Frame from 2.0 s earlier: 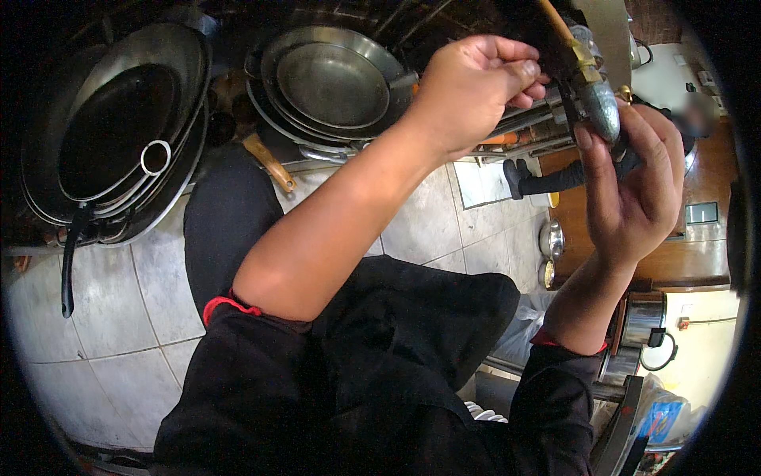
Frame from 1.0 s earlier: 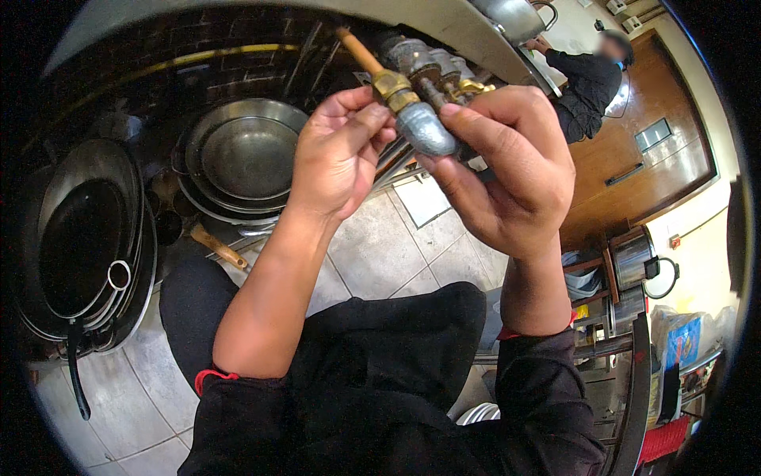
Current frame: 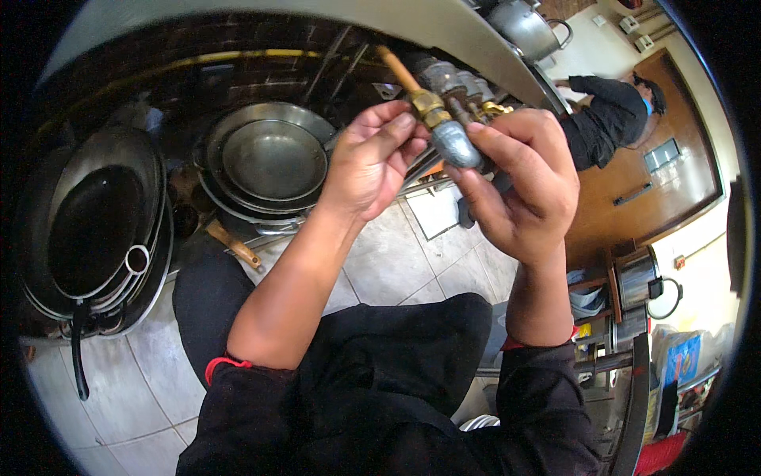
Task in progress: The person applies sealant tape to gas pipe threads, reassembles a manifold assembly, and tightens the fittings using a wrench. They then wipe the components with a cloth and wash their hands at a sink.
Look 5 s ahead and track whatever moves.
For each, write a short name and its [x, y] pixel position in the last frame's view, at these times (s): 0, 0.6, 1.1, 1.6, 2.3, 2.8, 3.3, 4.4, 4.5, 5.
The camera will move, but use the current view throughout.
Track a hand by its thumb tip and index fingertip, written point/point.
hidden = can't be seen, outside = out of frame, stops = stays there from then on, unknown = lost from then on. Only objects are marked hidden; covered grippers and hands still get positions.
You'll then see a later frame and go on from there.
silver combination wrench: hidden hidden hidden [560, 72] [482, 215] [576, 181] [552, 107] [553, 163] [553, 162] [557, 167]
left hand: [403, 117]/[407, 102] [409, 120]/[411, 107] [402, 128]/[407, 114] [388, 130]/[402, 114] [380, 133]/[381, 107] [365, 116]/[368, 125] [378, 131]/[391, 108] [465, 202]/[444, 99] [465, 209]/[437, 97] [471, 222]/[461, 86]
right hand: [463, 166]/[478, 129] [460, 167]/[476, 131] [510, 24]/[510, 26] [566, 83]/[556, 74] [480, 214]/[480, 215] [567, 175]/[548, 187] [520, 125]/[506, 123] [553, 148]/[530, 136] [554, 150]/[533, 137] [561, 156]/[547, 141]

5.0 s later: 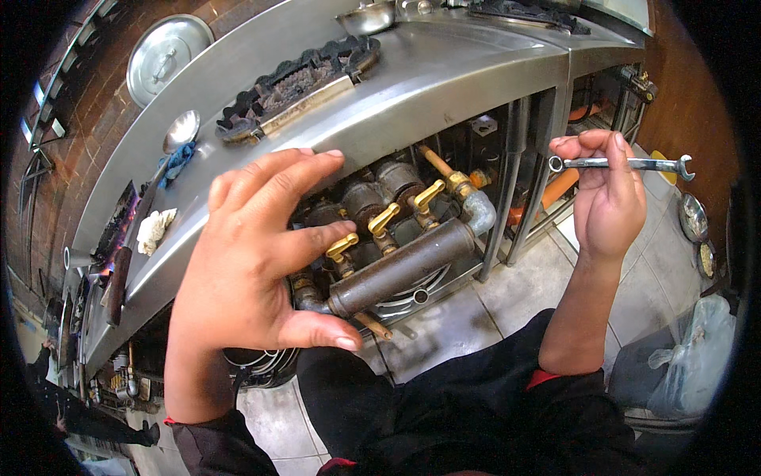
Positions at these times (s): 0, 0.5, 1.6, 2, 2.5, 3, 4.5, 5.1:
silver combination wrench: [621, 164] [629, 166] [625, 165] [624, 164] [620, 165] [624, 167] [612, 168] [596, 174]
left hand: [363, 353]/[343, 215] [348, 345]/[343, 214] [345, 349]/[352, 208] [338, 351]/[328, 220] [327, 295]/[324, 284] [356, 243]/[354, 239] [327, 253]/[347, 228] [336, 257]/[350, 226]

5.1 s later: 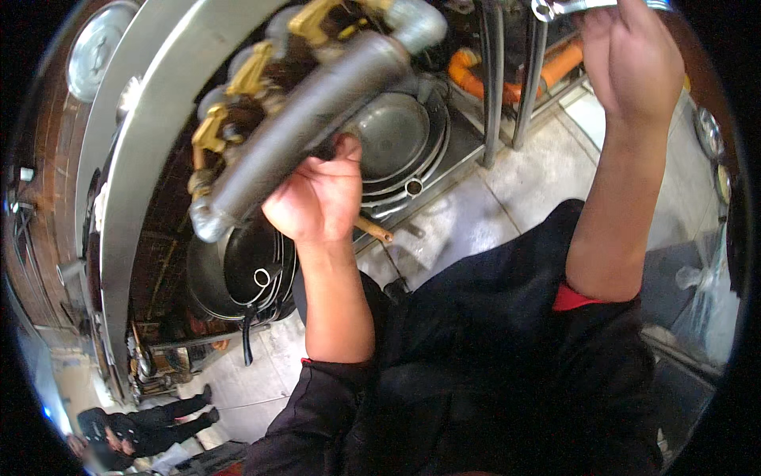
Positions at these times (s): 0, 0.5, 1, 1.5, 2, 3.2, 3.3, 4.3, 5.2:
silver combination wrench: [604, 4] hidden hidden hidden hidden hidden hidden [417, 109] [432, 96]
left hand: [264, 158]/[277, 116] [257, 150]/[267, 139] [242, 143]/[251, 140] [247, 144]/[255, 135] [253, 150]/[263, 141] [250, 153]/[255, 114] [250, 152]/[254, 115] [242, 149]/[258, 118] [236, 162]/[257, 131]
right hand: outside outside/[483, 10] [475, 7]/[444, 45] [458, 11]/[433, 54] [454, 7]/[434, 58] unknown

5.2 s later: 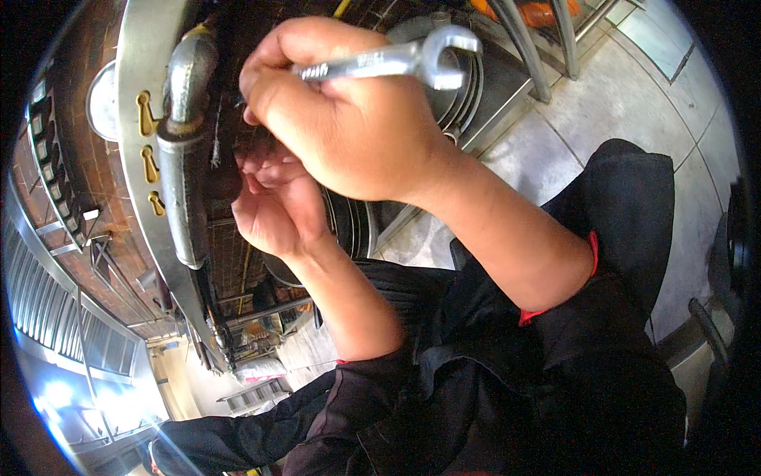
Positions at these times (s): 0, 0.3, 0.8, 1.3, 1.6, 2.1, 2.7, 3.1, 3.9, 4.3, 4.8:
silver combination wrench: [351, 68] [320, 149] [335, 147] [323, 181] [338, 80] [301, 24] [337, 151] [380, 52] [309, 35] [274, 21] [301, 112]
left hand: [229, 182]/[234, 152] [277, 204]/[281, 193] [330, 220]/[331, 220] [345, 217]/[347, 220] [351, 215]/[351, 218] [353, 215]/[353, 218] [325, 161]/[321, 154] [316, 169]/[286, 158] [370, 208]/[364, 203] [373, 207]/[367, 205] [374, 203]/[367, 198]
right hand: [255, 82]/[260, 99] [241, 141]/[259, 127] [259, 130]/[254, 112] [270, 148]/[254, 134] [259, 108]/[251, 91] [266, 49]/[266, 68] [332, 150]/[338, 161] [306, 80]/[304, 75] [239, 92]/[256, 100] [246, 30]/[244, 56] [241, 131]/[254, 126]

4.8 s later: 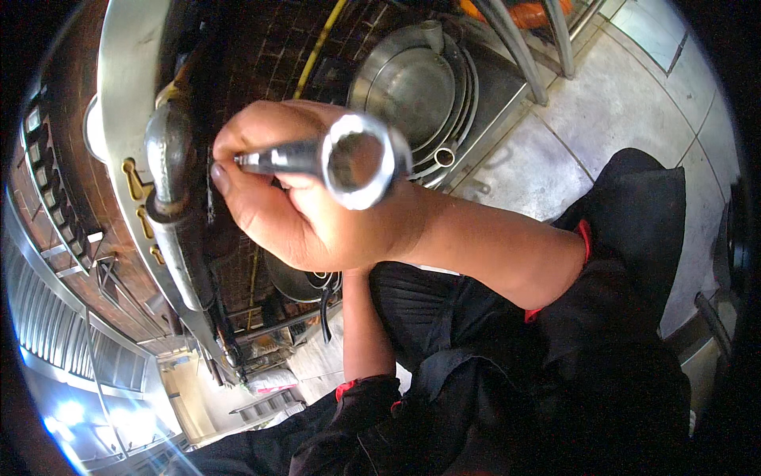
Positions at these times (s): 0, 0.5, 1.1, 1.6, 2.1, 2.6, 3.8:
silver combination wrench: [291, 158] [301, 232] [353, 68] [311, 49] [290, 265] [264, 58] [323, 60]
right hand: [233, 182]/[245, 176] [238, 207]/[225, 193] [248, 113]/[255, 113] [250, 83]/[265, 110] [231, 213]/[228, 186] [223, 69]/[233, 104] [253, 92]/[256, 107]

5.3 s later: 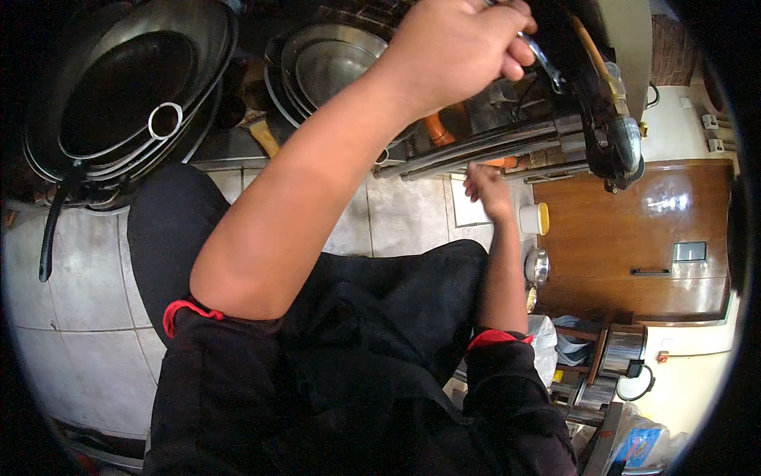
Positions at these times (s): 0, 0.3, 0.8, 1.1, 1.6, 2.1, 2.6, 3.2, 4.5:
silver combination wrench: [523, 38] [545, 46] [586, 172] [517, 164] [543, 42] [553, 198] [522, 37] [523, 150] [453, 68]
left hand: [514, 12]/[518, 35] [551, 19]/[552, 48] [588, 137]/[594, 121] [550, 136]/[559, 127] [549, 38]/[560, 57] [569, 173]/[581, 157] [542, 47]/[555, 67] [562, 122]/[566, 118] [499, 71]/[503, 81]
right hand: [469, 168]/[467, 180] [467, 198]/[465, 206] [467, 198]/[464, 199] [466, 197]/[464, 199] [461, 201]/[460, 209] [464, 196]/[463, 203] [458, 199]/[458, 208] [453, 198]/[452, 201] [425, 211]/[428, 219]

